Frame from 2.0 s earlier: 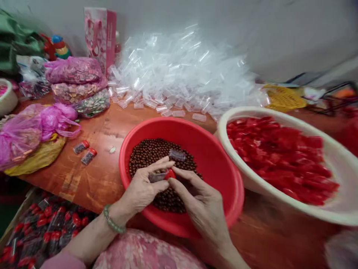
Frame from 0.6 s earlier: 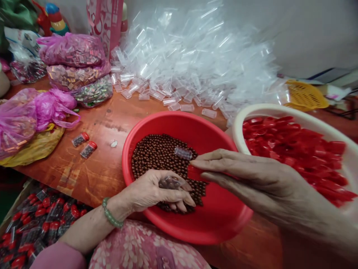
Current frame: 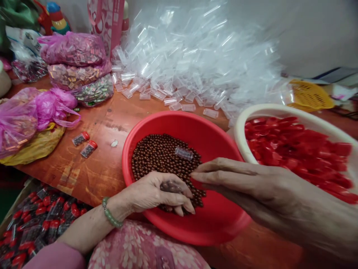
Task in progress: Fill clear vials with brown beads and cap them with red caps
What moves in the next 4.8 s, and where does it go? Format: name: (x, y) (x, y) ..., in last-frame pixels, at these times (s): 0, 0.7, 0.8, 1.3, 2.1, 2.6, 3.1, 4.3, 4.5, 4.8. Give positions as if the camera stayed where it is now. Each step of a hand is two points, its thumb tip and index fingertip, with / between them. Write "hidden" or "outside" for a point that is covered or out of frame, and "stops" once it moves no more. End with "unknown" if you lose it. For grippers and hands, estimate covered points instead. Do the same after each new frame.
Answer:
clear vial of brown beads: (172, 187) (168, 172) (166, 170) (170, 173) (167, 172) (169, 176) (167, 173) (164, 173) (164, 174) hidden
red flip cap: hidden (212, 165) (212, 164) (181, 158) (172, 162) (176, 168) (171, 167) (167, 158) (164, 162) hidden
left hand: (198, 202)/(190, 198) (193, 187)/(192, 179) (195, 187)/(192, 178) (185, 185)/(186, 183) (182, 180)/(166, 189) (177, 186)/(166, 188) (179, 183)/(165, 184) (155, 142)/(179, 161) (154, 150)/(171, 157) unknown
right hand: (214, 183)/(187, 183) (212, 169)/(220, 155) (213, 170)/(223, 155) (183, 168)/(183, 153) (175, 168)/(168, 158) (174, 169)/(167, 160) (164, 176)/(159, 158) (154, 174)/(155, 147) (155, 174)/(154, 148) (149, 177)/(137, 158)

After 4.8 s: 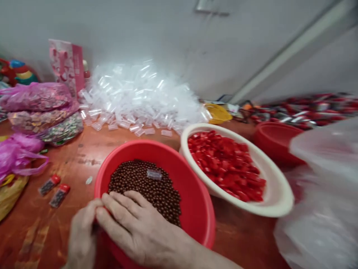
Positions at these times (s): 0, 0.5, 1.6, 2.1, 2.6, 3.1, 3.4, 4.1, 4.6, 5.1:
clear vial: hidden hidden hidden hidden hidden hidden (127, 140) (147, 159) (150, 161) hidden
clear vial: hidden hidden hidden hidden hidden (132, 130) (150, 141) (159, 152) (164, 193) (159, 201)
clear vial: hidden hidden hidden (144, 130) (147, 169) (145, 179) stops
clear vial: hidden hidden hidden hidden (155, 174) (168, 179) stops
right hand: (119, 229)/(104, 210) (190, 143)/(185, 144) unknown

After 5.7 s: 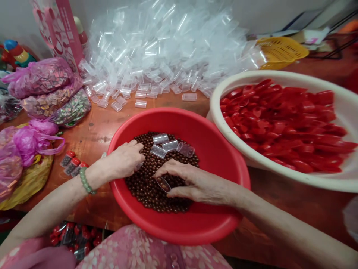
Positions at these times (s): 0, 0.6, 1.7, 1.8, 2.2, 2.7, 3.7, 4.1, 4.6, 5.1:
clear vial: hidden hidden hidden hidden hidden (161, 194) (152, 165) (147, 162) (140, 164) (136, 159)
clear vial: (164, 183) (176, 176) (177, 172) (178, 171) (177, 170) (182, 168) hidden hidden (173, 171) hidden
left hand: (137, 164)/(138, 166) (140, 164)/(138, 162) (133, 169)/(143, 167) (133, 170)/(141, 167) (136, 158)/(135, 161) (159, 199)/(161, 192) (159, 179)/(163, 159) (158, 179)/(161, 157) (145, 165)/(154, 157) (147, 166)/(151, 149)
right hand: (167, 190)/(155, 180) (176, 185)/(165, 172) (176, 180)/(168, 167) (176, 179)/(168, 166) (176, 179)/(167, 167) (179, 176)/(170, 163) (176, 173)/(167, 169) (177, 172)/(170, 167) (177, 173)/(176, 170) (196, 174)/(186, 173)

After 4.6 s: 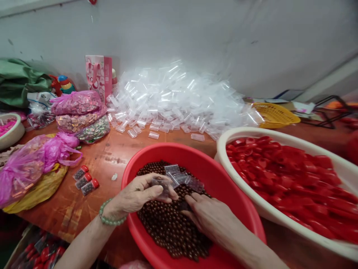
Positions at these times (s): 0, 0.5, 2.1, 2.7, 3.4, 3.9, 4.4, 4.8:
clear vial: (161, 188) (156, 183) (169, 195) (151, 195) (149, 190) (147, 189) (145, 187) (147, 189)
red flip cap: hidden hidden (246, 174) (172, 190) (163, 194) (176, 190) (165, 191) (177, 199)
clear vial: (186, 205) hidden (199, 215) stops
left hand: (168, 189)/(174, 184) (168, 191)/(170, 177) (183, 200)/(182, 190) (171, 202)/(168, 198) (167, 199)/(161, 188) (163, 190)/(161, 187) (161, 189)/(157, 188) (164, 189)/(159, 191)
right hand: (189, 208)/(188, 205) (209, 215)/(198, 211) (248, 169)/(242, 161) (183, 178)/(181, 180) (170, 203)/(162, 171) (171, 184)/(176, 183) (164, 192)/(162, 181) (169, 199)/(169, 186)

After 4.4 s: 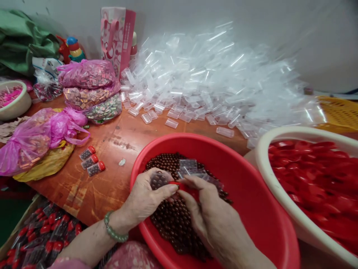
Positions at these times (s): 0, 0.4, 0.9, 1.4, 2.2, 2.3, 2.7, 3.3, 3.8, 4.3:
clear vial: (159, 180) (161, 183) (172, 196) (170, 193) (172, 196) (171, 195) (170, 194) (167, 193) (163, 189) (165, 193)
red flip cap: (185, 189) (198, 200) (196, 187) (196, 183) (199, 182) (189, 184) (182, 189) (173, 185) (168, 183) (168, 186)
left hand: (181, 187)/(173, 183) (186, 187)/(176, 187) (199, 209)/(192, 208) (196, 209)/(188, 206) (198, 204)/(193, 199) (197, 203)/(193, 198) (194, 205)/(193, 199) (196, 209)/(183, 206) (197, 204)/(184, 205) (193, 208)/(182, 204)
right hand: (183, 190)/(182, 177) (187, 197)/(190, 184) (186, 190)/(185, 177) (187, 189)/(189, 176) (193, 185)/(193, 153) (190, 188)/(181, 163) (190, 193)/(173, 177) (180, 190)/(172, 181) (166, 200)/(166, 173) (180, 193)/(169, 182)

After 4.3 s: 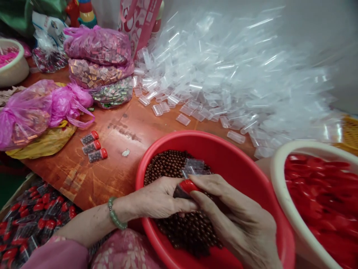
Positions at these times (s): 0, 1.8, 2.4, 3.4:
clear vial: (182, 193) hidden (97, 158) (87, 169)
red flip cap: (189, 186) hidden (102, 166) (96, 175)
left hand: (211, 212)/(196, 206) (190, 202)/(193, 197) (105, 157)/(100, 149) (160, 181)/(172, 178)
right hand: (195, 193)/(188, 182) (179, 213)/(182, 199) (206, 190)/(207, 190) (164, 203)/(161, 207)

